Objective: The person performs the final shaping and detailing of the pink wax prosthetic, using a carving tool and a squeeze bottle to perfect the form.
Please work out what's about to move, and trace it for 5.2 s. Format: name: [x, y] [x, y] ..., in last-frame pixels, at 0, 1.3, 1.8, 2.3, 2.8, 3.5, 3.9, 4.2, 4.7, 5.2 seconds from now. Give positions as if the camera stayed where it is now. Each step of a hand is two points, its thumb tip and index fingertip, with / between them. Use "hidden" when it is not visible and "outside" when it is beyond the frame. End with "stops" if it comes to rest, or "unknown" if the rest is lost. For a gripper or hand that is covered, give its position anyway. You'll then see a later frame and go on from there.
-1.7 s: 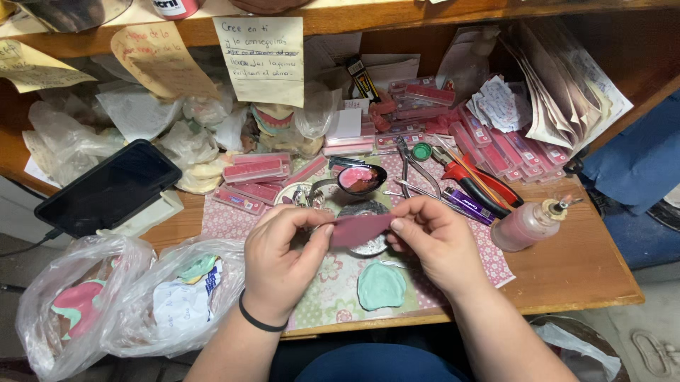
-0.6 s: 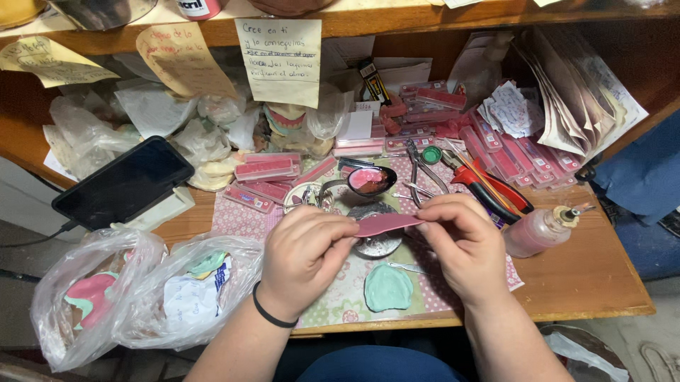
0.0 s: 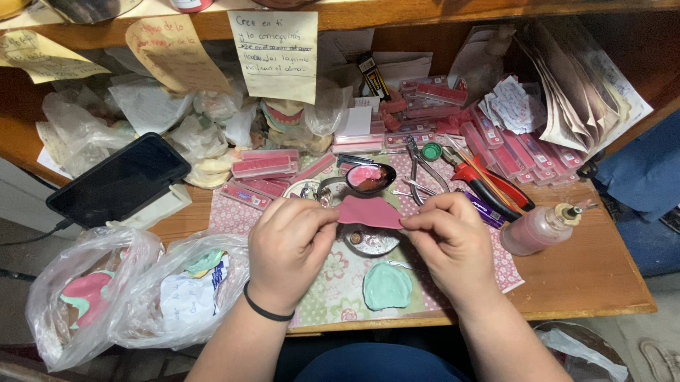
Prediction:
pink wax sheet: [369, 212] [370, 224] [393, 222] [370, 214] [361, 221] [362, 238] [363, 229] [385, 222] [396, 285] [393, 284]
left hand: [329, 216]/[339, 217] [341, 232]/[350, 218] [356, 237]/[364, 234] [330, 216]/[333, 219] [330, 217]/[329, 216] [333, 221]/[333, 211] [339, 231]/[342, 210] [345, 230]/[354, 226] [360, 302]/[360, 300] [361, 306]/[361, 304]
right hand: [406, 226]/[405, 223] [395, 223]/[394, 216] [427, 216]/[433, 211] [407, 226]/[406, 223] [396, 228]/[397, 220] [392, 231]/[405, 216] [394, 228]/[392, 220] [418, 222]/[419, 219] [442, 288]/[432, 286] [436, 295]/[427, 291]

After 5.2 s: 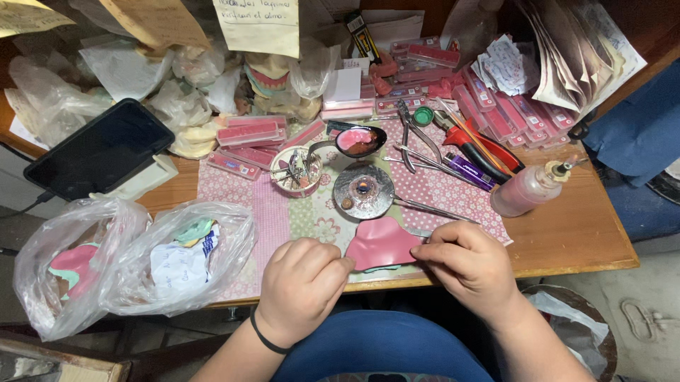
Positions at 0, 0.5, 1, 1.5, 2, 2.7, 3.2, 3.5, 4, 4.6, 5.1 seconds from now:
pink wax sheet: [381, 244] [380, 244] [381, 240] [376, 245] [386, 253] [386, 256] [396, 268] [385, 273] [383, 275] [361, 252] [337, 233]
mint green dental cast: [380, 268] hidden hidden hidden hidden hidden hidden hidden hidden hidden [313, 223]
pink squeeze bottle with metal nozzle: [528, 188] [528, 188] [528, 188] [528, 188] [528, 188] [528, 188] [528, 188] [528, 188] [528, 188] [528, 188] [536, 199]
left hand: [349, 265]/[349, 264] [350, 265]/[359, 257] [366, 276]/[376, 260] [378, 264]/[344, 235] [376, 267]/[364, 251] [372, 260]/[357, 224] [383, 274]/[399, 268] [370, 277]/[387, 268] [361, 289]/[388, 284] [355, 253]/[360, 235] [335, 235]/[339, 213]
right hand: [424, 255]/[415, 251] [418, 261]/[409, 254] [403, 275]/[385, 256] [401, 276]/[385, 259] [387, 267]/[388, 213] [388, 254]/[394, 246] [398, 243]/[396, 208] [390, 307]/[391, 256] [401, 288]/[393, 261] [451, 255]/[442, 244] [504, 203]/[561, 185]

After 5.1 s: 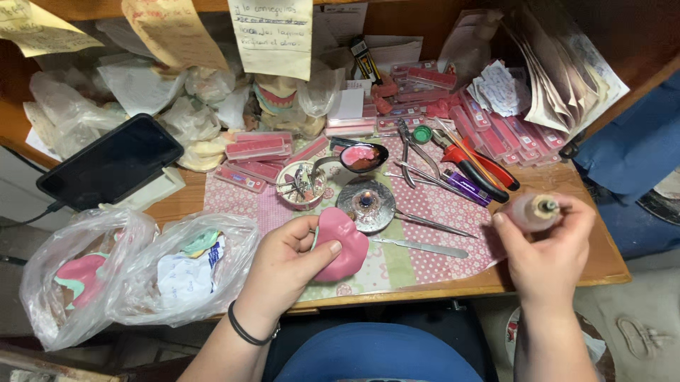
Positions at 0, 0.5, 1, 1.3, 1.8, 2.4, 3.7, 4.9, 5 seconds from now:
pink wax sheet: [340, 245] [354, 237] [360, 240] [357, 238] [349, 234] [360, 249] [380, 294] [375, 261] [376, 263]
mint green dental cast: [318, 236] [336, 240] [340, 244] [334, 242] [325, 229] hidden [365, 271] [374, 269] [376, 271]
pink squeeze bottle with metal nozzle: [531, 215] [396, 252] [403, 246] [415, 247] [438, 249] [537, 207] stops
left hand: [339, 247]/[342, 226] [349, 246]/[356, 224] [354, 253]/[350, 227] [349, 249]/[344, 226] [344, 241]/[340, 214] [346, 243]/[352, 225] [378, 277]/[365, 247] [374, 278]/[376, 248] [376, 280]/[380, 247]
right hand: [500, 218]/[554, 202] [372, 277]/[403, 230] [377, 263]/[416, 225] [390, 263]/[428, 227] [410, 264]/[448, 232] [513, 211]/[587, 187] [389, 252]/[382, 238] [388, 286]/[391, 245] [391, 282]/[394, 249]

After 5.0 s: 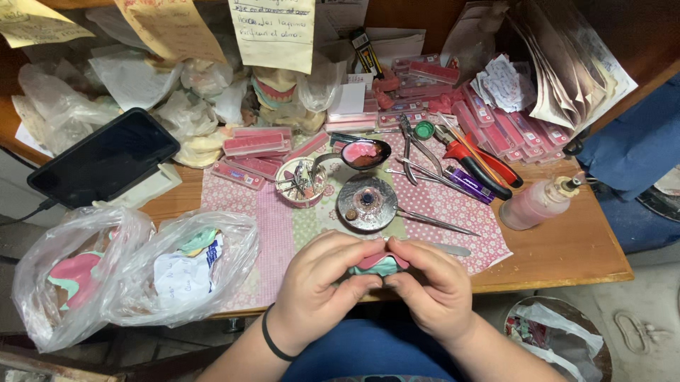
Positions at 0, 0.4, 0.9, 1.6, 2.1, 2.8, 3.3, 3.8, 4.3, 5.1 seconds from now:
pink wax sheet: [377, 259] [381, 291] [383, 280] [381, 285] [389, 290] [369, 268] [346, 234] [343, 233] [349, 233] [338, 232]
mint green dental cast: [377, 267] [393, 292] [365, 286] [387, 290] hidden hidden hidden hidden hidden hidden
pink squeeze bottle with metal nozzle: [535, 203] [535, 203] [535, 203] [535, 203] [535, 203] [535, 203] [543, 205] [401, 255] [401, 253] [538, 207]
left hand: [377, 277]/[381, 243] [387, 309]/[391, 272] [388, 302]/[382, 261] [385, 295]/[389, 269] [370, 304]/[384, 283] [371, 273]/[371, 218] [346, 245]/[337, 218] [348, 237]/[341, 225] [356, 243]/[338, 224] [337, 241]/[321, 222]
right hand: [392, 278]/[395, 245] [393, 302]/[402, 272] [395, 293]/[396, 263] [392, 296]/[396, 277] [389, 313]/[406, 256] [432, 277]/[423, 256] [510, 205]/[558, 195] [375, 276]/[409, 226] [374, 269]/[405, 226] [510, 205]/[558, 191]

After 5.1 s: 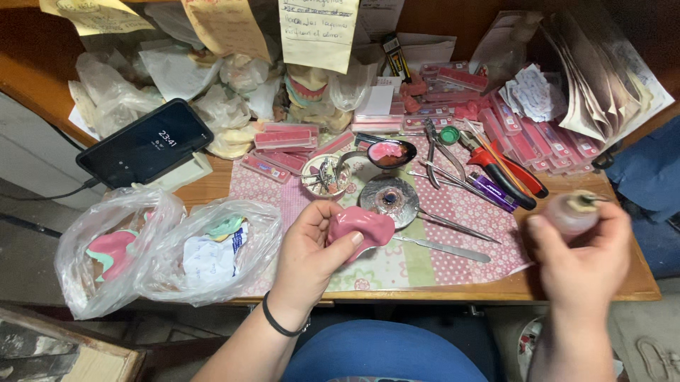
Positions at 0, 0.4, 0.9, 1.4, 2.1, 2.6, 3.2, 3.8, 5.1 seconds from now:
pink wax sheet: [361, 229] [365, 232] [364, 231] [361, 233] [360, 237] [362, 242] [361, 246] [362, 238] [363, 237]
flat metal scalpel: [444, 248] [444, 248] [430, 238] [428, 244] [511, 229] [431, 239] [426, 241] [420, 255] [419, 259]
left hand: [360, 238]/[345, 219] [367, 240]/[360, 217] [366, 239]/[361, 221] [366, 242]/[360, 221] [362, 243]/[364, 225] [373, 248]/[372, 235] [371, 251]/[368, 236] [366, 242]/[362, 230] [370, 249]/[366, 235]
right hand: [535, 216]/[586, 204] [549, 217]/[586, 190] [461, 243]/[456, 237] [460, 264]/[444, 244] [500, 227]/[504, 212] [408, 256]/[424, 250] [403, 258]/[414, 253] [402, 260]/[411, 259] [398, 264]/[409, 264]

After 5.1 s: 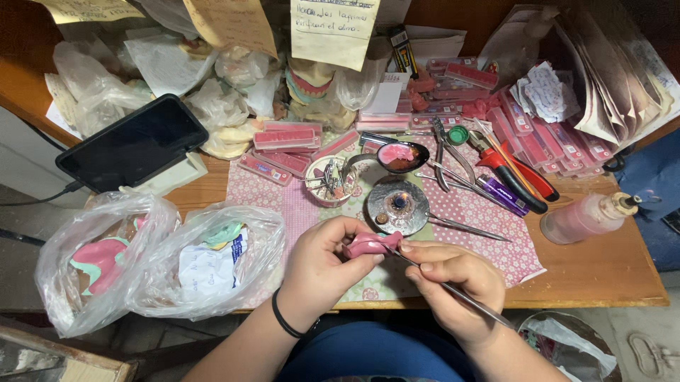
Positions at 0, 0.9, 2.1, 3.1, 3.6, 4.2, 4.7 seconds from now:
pink wax sheet: [371, 245] [370, 249] [379, 255] [377, 258] [384, 261] [367, 247] [361, 239]
mint green dental cast: hidden hidden [395, 248] [391, 256] [392, 262] [386, 243] hidden
flat metal scalpel: [453, 289] [454, 284] [456, 297] [447, 299] [445, 284] [641, 293] [591, 259]
left hand: [378, 258]/[373, 243] [377, 258]/[366, 239] [387, 267]/[382, 246] [394, 270]/[384, 252] [383, 269]/[391, 256] [381, 260]/[369, 237] [378, 247]/[372, 227]
right hand: [410, 276]/[422, 276] [422, 277]/[436, 276] [411, 269]/[438, 264] [407, 268]/[430, 270] [391, 268]/[422, 260] [606, 247]/[666, 280] [540, 229]/[613, 237]

